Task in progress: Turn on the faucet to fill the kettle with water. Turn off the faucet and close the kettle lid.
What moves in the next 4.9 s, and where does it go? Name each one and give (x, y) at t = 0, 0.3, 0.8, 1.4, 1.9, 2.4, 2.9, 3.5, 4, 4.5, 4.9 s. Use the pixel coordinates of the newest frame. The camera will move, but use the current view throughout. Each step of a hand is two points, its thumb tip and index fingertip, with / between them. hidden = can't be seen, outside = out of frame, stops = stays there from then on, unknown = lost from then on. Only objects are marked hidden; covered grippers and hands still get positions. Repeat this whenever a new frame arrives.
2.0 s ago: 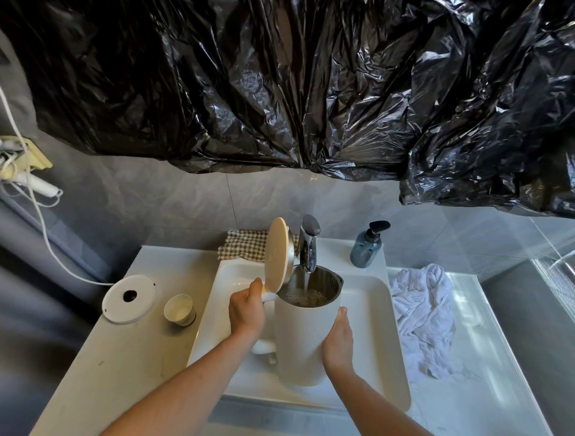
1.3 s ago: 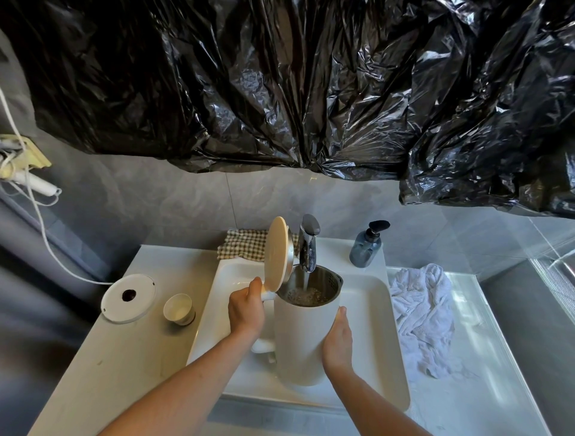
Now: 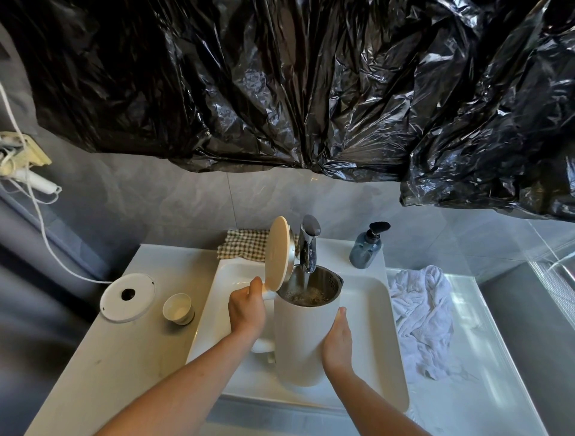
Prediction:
white electric kettle with hinged lid: (303, 328) (302, 328) (302, 329) (302, 327) (301, 327) (301, 328) (302, 328) (309, 325) (305, 344) (291, 346) (289, 347)
left hand: (255, 278)/(266, 297) (255, 278)/(265, 296) (254, 277)/(265, 294) (254, 278)/(264, 294) (254, 277)/(263, 293) (255, 277)/(262, 292) (254, 278)/(263, 292) (266, 284)/(276, 301) (266, 294)/(277, 322) (254, 292)/(263, 319) (266, 293)/(264, 309)
right hand: (342, 308)/(325, 306) (343, 311)/(324, 306) (343, 307)/(331, 299) (312, 241)/(311, 219) (314, 251)/(312, 224) (313, 254)/(312, 225) (324, 264)/(316, 240) (348, 287)/(330, 284) (345, 311)/(328, 304) (325, 321)/(316, 305) (329, 318)/(315, 305)

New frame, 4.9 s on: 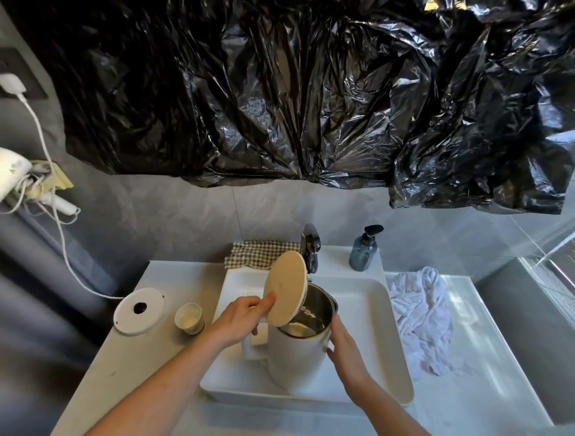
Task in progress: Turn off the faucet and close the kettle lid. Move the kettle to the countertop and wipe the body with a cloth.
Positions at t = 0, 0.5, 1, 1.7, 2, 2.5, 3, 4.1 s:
white electric kettle with hinged lid: (297, 340) (299, 334) (297, 335) (296, 336) (294, 338) (215, 364) (96, 375) (116, 352)
left hand: (273, 290)/(272, 308) (290, 299)/(266, 324) (293, 305)/(263, 325) (271, 303)/(268, 331) (266, 319)/(265, 348) (174, 365)/(168, 402) (57, 385)/outside (81, 363)/(60, 390)
right hand: (332, 311)/(318, 301) (346, 311)/(328, 304) (328, 314)/(317, 304) (322, 318)/(326, 301) (322, 318)/(319, 303) (247, 330)/(237, 311) (122, 340)/(125, 323) (189, 288)/(202, 276)

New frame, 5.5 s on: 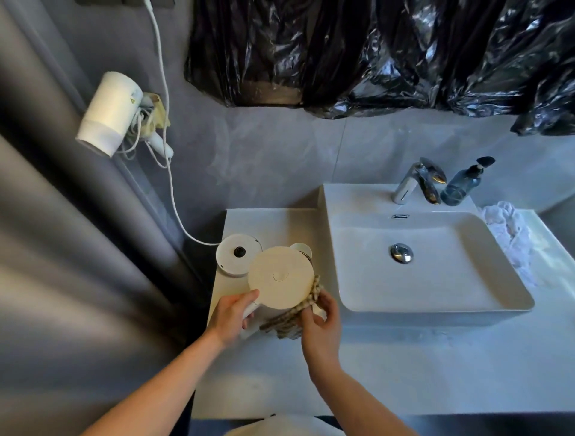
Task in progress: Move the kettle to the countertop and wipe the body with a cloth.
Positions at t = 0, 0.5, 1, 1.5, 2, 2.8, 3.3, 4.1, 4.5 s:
white electric kettle with hinged lid: (279, 288) (278, 287) (276, 287) (270, 286) (271, 280) (274, 300) (272, 304) (265, 305) (261, 306)
checkered cloth: (294, 316) (286, 326) (289, 328) (283, 316) (281, 315) (291, 324) (298, 312) (288, 327) (288, 302)
left hand: (256, 291)/(257, 311) (256, 289)/(255, 314) (257, 290)/(254, 316) (262, 282)/(246, 269) (299, 290)/(262, 244) (277, 322)/(281, 257) (270, 327)/(284, 261) (273, 332)/(277, 264) (288, 302)/(253, 258)
right hand: (305, 304)/(314, 290) (303, 310)/(304, 302) (297, 310)/(286, 305) (299, 307)/(292, 301) (301, 305)/(290, 298) (297, 316)/(282, 315) (303, 311)/(291, 306) (296, 322)/(290, 301) (289, 318)/(286, 292)

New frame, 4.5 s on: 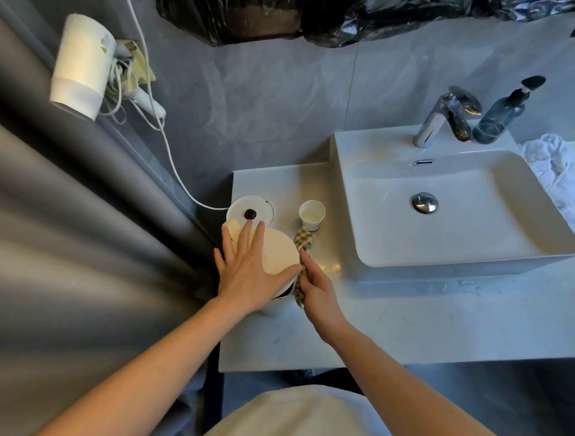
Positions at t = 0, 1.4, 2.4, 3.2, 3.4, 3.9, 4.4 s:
white electric kettle with hinged lid: (272, 268) (263, 281) (262, 287) (278, 270) (279, 270) (278, 263) (278, 262)
checkered cloth: (302, 263) (290, 270) (294, 278) (308, 290) (311, 287) (304, 293) (313, 276)
left hand: (300, 262)/(260, 219) (270, 276)/(275, 233) (266, 286)/(281, 245) (285, 248)/(270, 225) (266, 251)/(261, 221) (258, 252)/(242, 241) (258, 253)/(243, 233)
right hand: (303, 278)/(300, 253) (295, 276)/(279, 245) (297, 293)/(287, 268) (316, 304)/(307, 263) (324, 305)/(312, 254) (308, 296)/(308, 272) (332, 280)/(310, 252)

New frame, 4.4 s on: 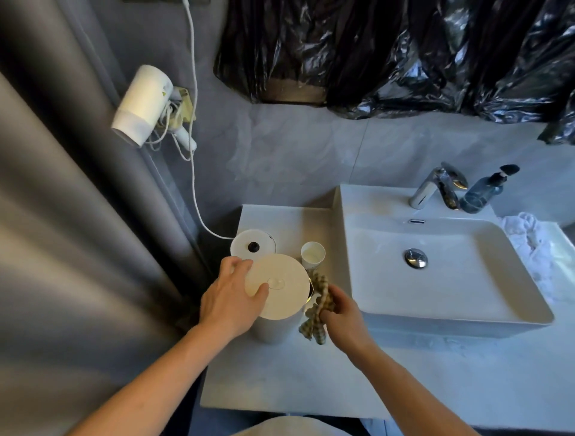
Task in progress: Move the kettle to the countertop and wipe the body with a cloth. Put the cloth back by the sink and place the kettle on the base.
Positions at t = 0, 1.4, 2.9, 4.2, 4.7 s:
white electric kettle with hinged lid: (277, 296) (273, 293) (273, 293) (258, 233) (251, 230)
checkered cloth: (317, 309) (376, 197) stops
left hand: (266, 282)/(253, 263) (354, 181)/(358, 185) (249, 264)/(249, 270) (225, 204)/(216, 227) (219, 201)/(213, 221)
right hand: (330, 317)/(312, 288) (394, 196)/(391, 198) (316, 275)/(317, 262) (271, 206)/(270, 200) (258, 199)/(261, 197)

